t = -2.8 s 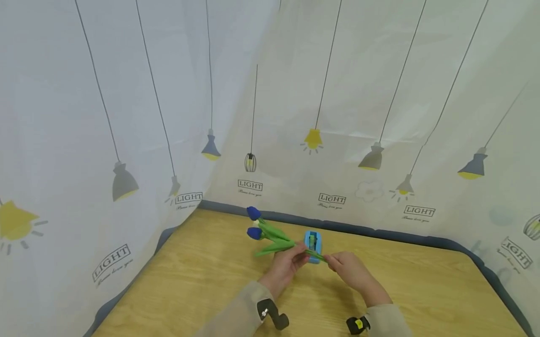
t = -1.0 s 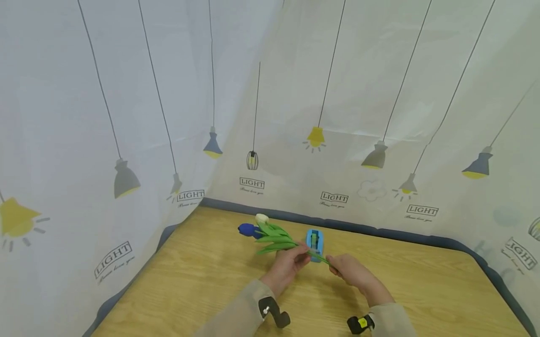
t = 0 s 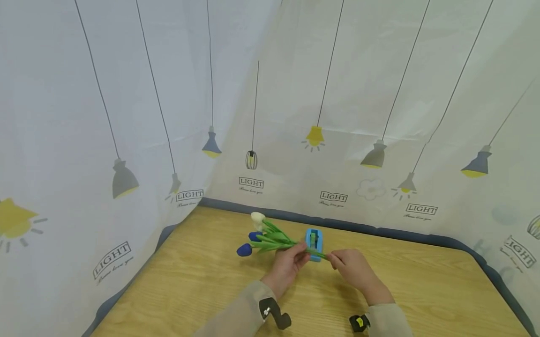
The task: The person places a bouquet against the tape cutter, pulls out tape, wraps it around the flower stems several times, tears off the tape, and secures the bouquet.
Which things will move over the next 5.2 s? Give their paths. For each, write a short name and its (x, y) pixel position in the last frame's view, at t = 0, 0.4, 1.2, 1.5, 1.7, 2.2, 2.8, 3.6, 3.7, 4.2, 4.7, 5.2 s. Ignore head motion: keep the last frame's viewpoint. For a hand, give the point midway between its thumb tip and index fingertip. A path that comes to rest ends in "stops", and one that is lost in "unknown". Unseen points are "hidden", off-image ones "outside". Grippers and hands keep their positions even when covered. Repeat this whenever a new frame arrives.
right hand: (328, 257) (325, 260) (326, 263) (330, 260) (331, 258) (329, 258) (323, 263) (328, 257) (329, 258) (328, 258) (321, 260) (319, 263)

